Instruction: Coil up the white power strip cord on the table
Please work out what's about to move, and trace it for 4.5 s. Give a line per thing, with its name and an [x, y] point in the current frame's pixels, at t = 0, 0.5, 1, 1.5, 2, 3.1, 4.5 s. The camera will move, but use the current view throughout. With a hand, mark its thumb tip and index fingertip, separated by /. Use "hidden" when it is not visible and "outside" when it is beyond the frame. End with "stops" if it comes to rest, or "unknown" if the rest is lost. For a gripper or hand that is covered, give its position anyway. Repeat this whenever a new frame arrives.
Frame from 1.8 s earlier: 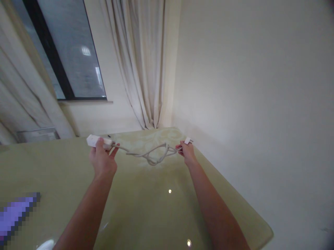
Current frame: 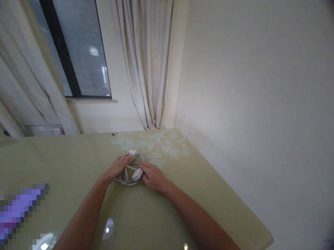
white power strip with cord: [133, 169] [122, 163] [104, 156] [105, 156] [96, 160] [90, 165] [134, 161]
left hand: [131, 156]/[131, 156] [116, 172]/[111, 162] [113, 171]/[112, 158] [117, 173]/[117, 163] [95, 173]/[99, 166] [123, 183]/[117, 200] [123, 157]/[126, 150]
right hand: [142, 176]/[137, 163] [121, 181]/[125, 161] [109, 168]/[107, 157] [139, 198]/[134, 184] [145, 191]/[142, 180] [153, 179]/[161, 187] [149, 165]/[152, 157]

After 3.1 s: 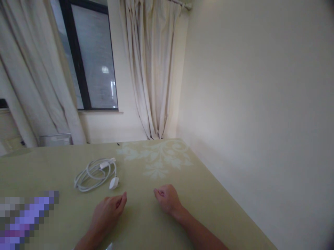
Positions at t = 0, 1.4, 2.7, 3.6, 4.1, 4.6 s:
white power strip with cord: [97, 174] [138, 171] [155, 171] [146, 175] [144, 182] [154, 169]
left hand: [126, 194]/[119, 212] [127, 167]/[130, 160] [149, 165]/[149, 167] [138, 156]/[140, 161] [146, 157]/[150, 156] [128, 163]/[127, 160]
right hand: [155, 190]/[164, 198] [152, 175]/[155, 167] [162, 156]/[161, 156] [146, 164]/[149, 156] [144, 162]/[143, 160] [159, 153]/[160, 152]

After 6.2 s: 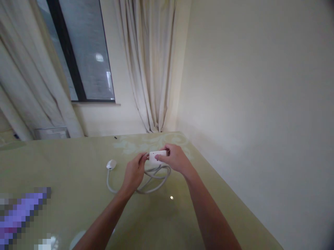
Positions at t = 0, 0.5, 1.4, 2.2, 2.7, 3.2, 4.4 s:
white power strip with cord: [150, 174] [147, 166] [157, 157] [146, 167] [142, 169] [140, 167] [153, 158]
left hand: [146, 155]/[149, 155] [148, 157]/[148, 151] [133, 172]/[127, 162] [135, 144]/[140, 142] [132, 143]/[135, 144] [127, 143]/[127, 150] [116, 146]/[115, 149]
right hand: [156, 157]/[160, 154] [154, 148]/[162, 145] [182, 133]/[178, 136] [158, 145]/[156, 137] [158, 149]/[155, 151] [161, 142]/[161, 142] [204, 129]/[202, 139]

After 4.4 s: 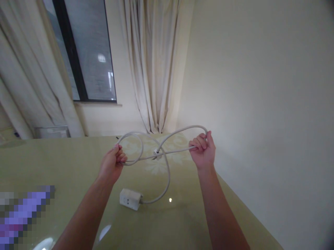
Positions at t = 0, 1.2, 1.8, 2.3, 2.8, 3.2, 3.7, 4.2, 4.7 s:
white power strip with cord: [157, 158] [160, 164] [168, 164] [159, 183] [156, 194] [153, 196] stops
left hand: [120, 145]/[120, 148] [126, 145]/[128, 145] [126, 146]/[124, 147] [126, 148]/[126, 146] [132, 145]/[132, 144] [137, 145]/[137, 146] [141, 149]/[139, 149] [143, 151]/[141, 154] [139, 155]/[144, 148]
right hand: [207, 130]/[204, 141] [196, 136]/[197, 134] [213, 131]/[211, 132] [180, 143]/[180, 142] [174, 146]/[175, 150] [165, 148]/[164, 146] [167, 148]/[167, 154] [163, 146]/[164, 157] [166, 144]/[168, 154]

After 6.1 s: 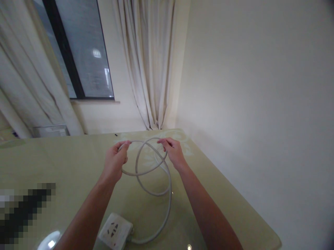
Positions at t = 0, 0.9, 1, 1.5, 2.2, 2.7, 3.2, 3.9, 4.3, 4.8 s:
white power strip with cord: [146, 189] [151, 164] [151, 156] [151, 159] [149, 160] [153, 164] [150, 169] [147, 174] [157, 175] [170, 198]
left hand: [130, 141]/[129, 143] [115, 144]/[114, 151] [111, 149]/[109, 155] [141, 155]/[146, 150] [135, 153]/[134, 152] [118, 144]/[117, 148] [109, 156]/[108, 157] [137, 162]/[130, 174] [157, 166]/[156, 164] [117, 156]/[117, 149]
right hand: [162, 139]/[159, 142] [195, 126]/[190, 131] [200, 125]/[194, 129] [190, 127]/[183, 132] [205, 126]/[197, 132] [202, 126]/[201, 141] [191, 125]/[186, 134] [168, 137]/[167, 144] [189, 143]/[185, 148] [241, 229]/[244, 226]

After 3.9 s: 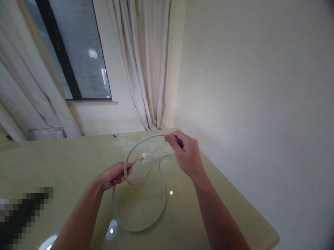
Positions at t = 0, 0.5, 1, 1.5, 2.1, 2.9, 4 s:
white power strip with cord: [146, 175] [157, 175] [170, 198] [163, 217] [160, 215] [170, 187] [171, 162]
left hand: [136, 163]/[129, 175] [156, 166]/[156, 164] [116, 158]/[115, 150] [136, 143]/[140, 146] [143, 146]/[147, 149] [154, 171]/[149, 175] [124, 156]/[124, 154]
right hand: [167, 137]/[166, 145] [187, 143]/[184, 148] [240, 226]/[243, 224] [167, 159]/[162, 164] unknown

